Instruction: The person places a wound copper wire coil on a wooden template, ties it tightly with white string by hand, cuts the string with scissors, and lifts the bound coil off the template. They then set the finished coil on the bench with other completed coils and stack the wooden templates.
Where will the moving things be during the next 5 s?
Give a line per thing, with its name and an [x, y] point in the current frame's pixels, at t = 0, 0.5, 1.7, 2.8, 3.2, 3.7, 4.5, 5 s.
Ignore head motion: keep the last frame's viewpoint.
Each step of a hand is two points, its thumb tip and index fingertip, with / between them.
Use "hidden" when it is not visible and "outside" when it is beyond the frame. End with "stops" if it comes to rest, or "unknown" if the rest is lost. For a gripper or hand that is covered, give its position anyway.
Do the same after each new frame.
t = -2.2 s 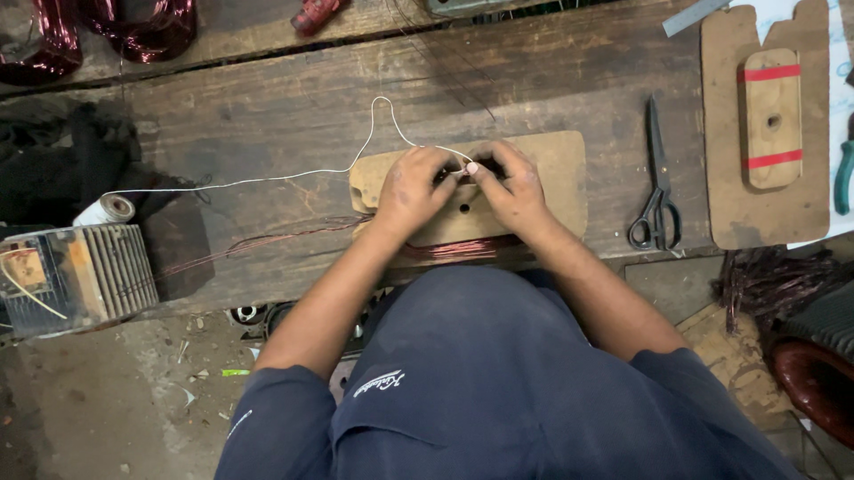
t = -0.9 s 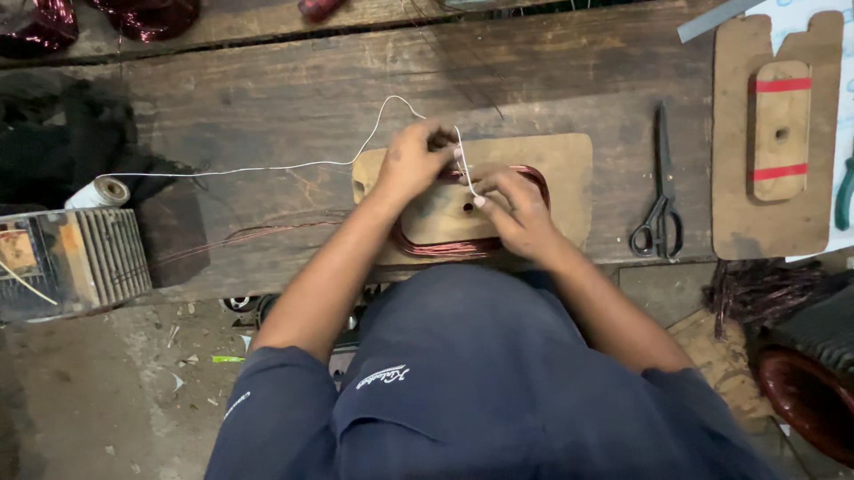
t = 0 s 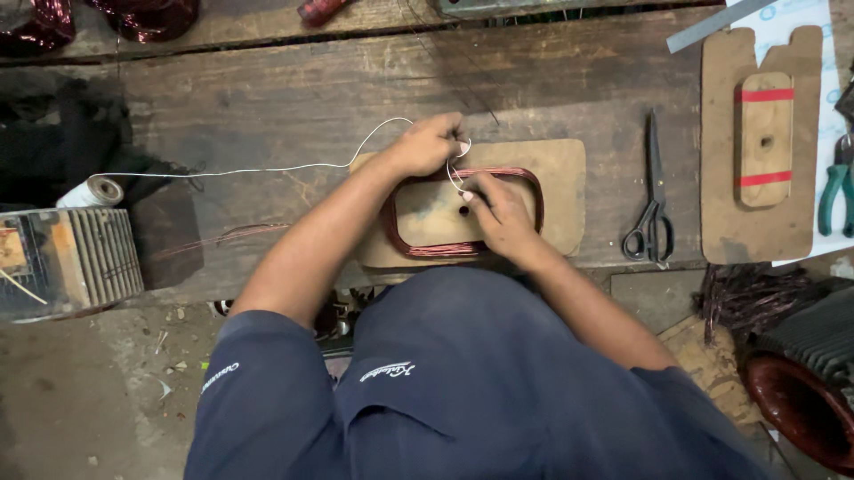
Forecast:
left hand: [472, 144]/[465, 138] [465, 144]/[455, 135] [464, 128]/[460, 126] [449, 161]/[468, 153] [446, 155]/[471, 145] [451, 161]/[471, 145] [466, 163]/[464, 155] [463, 143]/[465, 141]
right hand: [468, 196]/[469, 190] [465, 193]/[469, 190] [458, 187]/[458, 183] [511, 148]/[503, 133] [484, 170]/[477, 159] [461, 180]/[471, 171] [503, 162]/[494, 155] [490, 198]/[482, 194]

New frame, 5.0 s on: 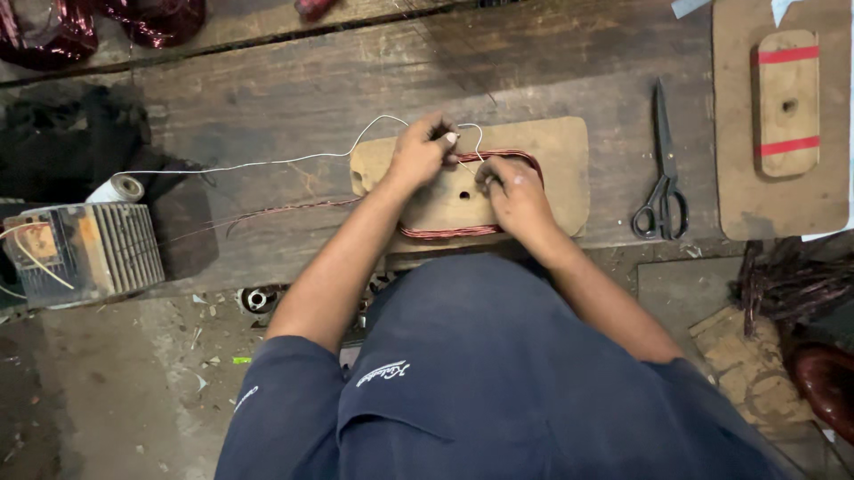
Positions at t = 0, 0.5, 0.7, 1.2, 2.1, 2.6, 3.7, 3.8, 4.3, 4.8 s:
left hand: [464, 127]/[465, 125] [456, 133]/[457, 127] [462, 143]/[463, 130] [471, 151]/[475, 141] [477, 143]/[466, 141] [469, 139]/[461, 138] [468, 132]/[458, 125] [467, 132]/[459, 122] [467, 129]/[455, 124] [474, 121]/[460, 125]
right hand: [493, 182]/[485, 177] [488, 175]/[479, 172] [484, 170]/[474, 169] [498, 100]/[489, 89] [476, 152]/[479, 126] [468, 149]/[481, 132] [456, 148]/[471, 136] [457, 147]/[466, 138] [451, 144]/[452, 134] [449, 144]/[445, 135]

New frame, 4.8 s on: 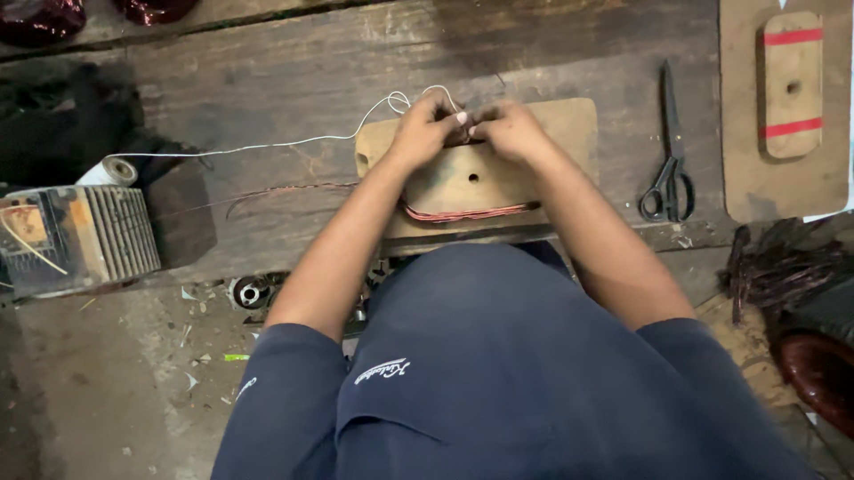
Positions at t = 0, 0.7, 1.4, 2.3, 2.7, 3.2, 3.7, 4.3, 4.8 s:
white string: [382, 101] [381, 103] [380, 103] [378, 103] [379, 102] [378, 103] [377, 106] [372, 110] [327, 138]
left hand: [483, 102]/[468, 106] [484, 101]/[471, 103] [481, 102]/[466, 101] [482, 103]/[465, 104] [482, 103]/[467, 104] [474, 104]/[460, 101] [465, 97]/[454, 97] [477, 90]/[471, 94] [485, 103]/[480, 95]
right hand: [455, 126]/[451, 119] [460, 112]/[471, 94] [457, 114]/[462, 103] [443, 129]/[448, 119] [458, 112]/[467, 101] [461, 136]/[466, 124] [456, 134]/[458, 126] [457, 139]/[464, 120] [457, 140]/[465, 135]

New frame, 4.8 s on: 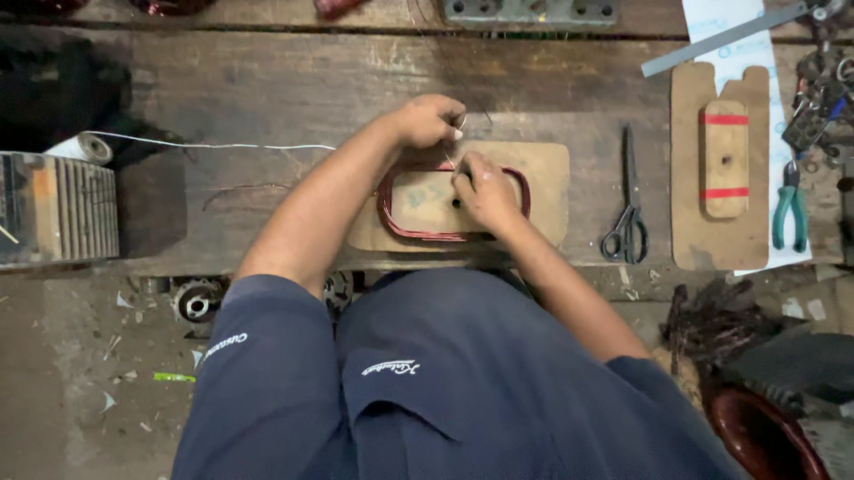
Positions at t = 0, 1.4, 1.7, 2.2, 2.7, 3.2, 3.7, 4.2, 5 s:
white string: [320, 147] [367, 103] [372, 106] [357, 110] [355, 108] [352, 112] [352, 111] [351, 109] [344, 110]
black scissors: [628, 208] [628, 208] [628, 206] [527, 256] [457, 228] [454, 206] [453, 197] [479, 190] [677, 183]
left hand: [473, 137]/[469, 129] [450, 149]/[444, 141] [438, 134]/[428, 132] [440, 130]/[433, 141] [446, 126]/[437, 140] [437, 134]/[430, 144] [435, 138]/[427, 145] [432, 134]/[427, 146] [415, 167]/[403, 162]
right hand: [446, 164]/[453, 161] [471, 140]/[481, 124] [607, 234]/[633, 226] [553, 297]/[512, 280] [494, 251]/[447, 268] [485, 223]/[437, 242] [483, 211]/[434, 229] [497, 209]/[453, 219] [414, 173]/[382, 125]

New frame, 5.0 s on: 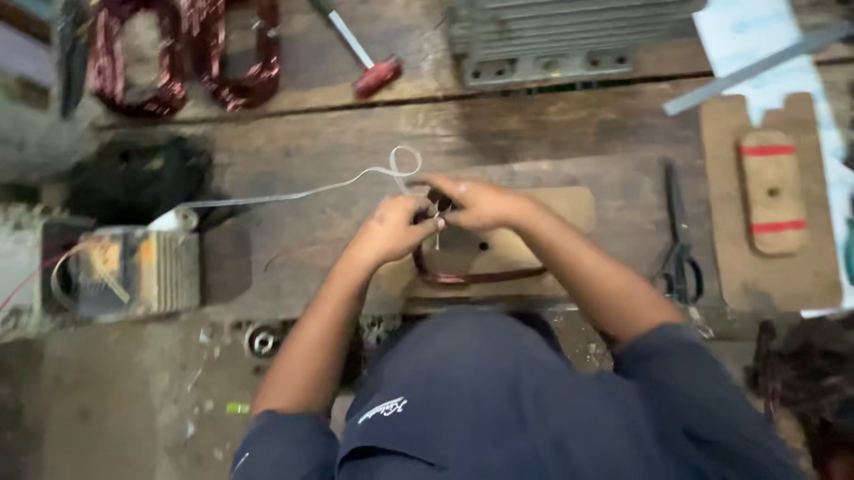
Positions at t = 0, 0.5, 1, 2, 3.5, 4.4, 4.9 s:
plain wooden winding template: [484, 244] [484, 244] [484, 244] [484, 244] [512, 245] [765, 215] [776, 196]
left hand: [442, 219]/[432, 214] [220, 391]/[194, 412] [456, 288]/[442, 268] [500, 244]/[497, 207] [496, 213]/[499, 204] [501, 221]/[502, 209] [492, 225]/[503, 205]
right hand: [443, 223]/[412, 183] [469, 136]/[448, 118] [524, 222]/[516, 193] [533, 211]/[527, 196] [630, 205]/[640, 201] outside [789, 272]/[803, 275]

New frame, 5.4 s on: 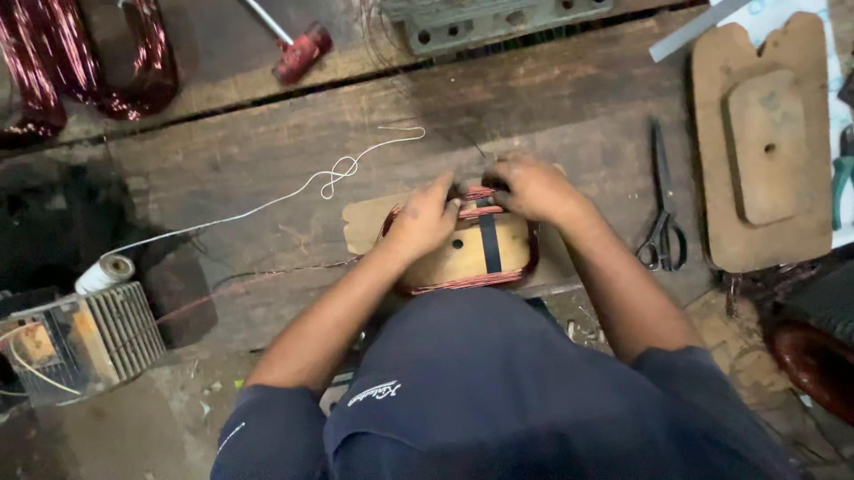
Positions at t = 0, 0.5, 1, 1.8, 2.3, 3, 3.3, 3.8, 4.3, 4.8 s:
left hand: [453, 202]/[452, 184] [420, 219]/[414, 211] [424, 225]/[410, 215] [426, 230]/[409, 218] [424, 235]/[407, 223] [426, 238]/[406, 224] [426, 226]/[407, 206] [425, 227]/[427, 203] [423, 219]/[421, 201] [407, 225]/[405, 208]
right hand: [497, 196]/[487, 176] [497, 204]/[485, 190] [496, 211]/[487, 192] [498, 212]/[482, 195] [499, 216]/[485, 197] [493, 217]/[477, 198] [494, 213]/[477, 197] [494, 215]/[477, 196] [491, 203]/[488, 188] [509, 199]/[500, 184]

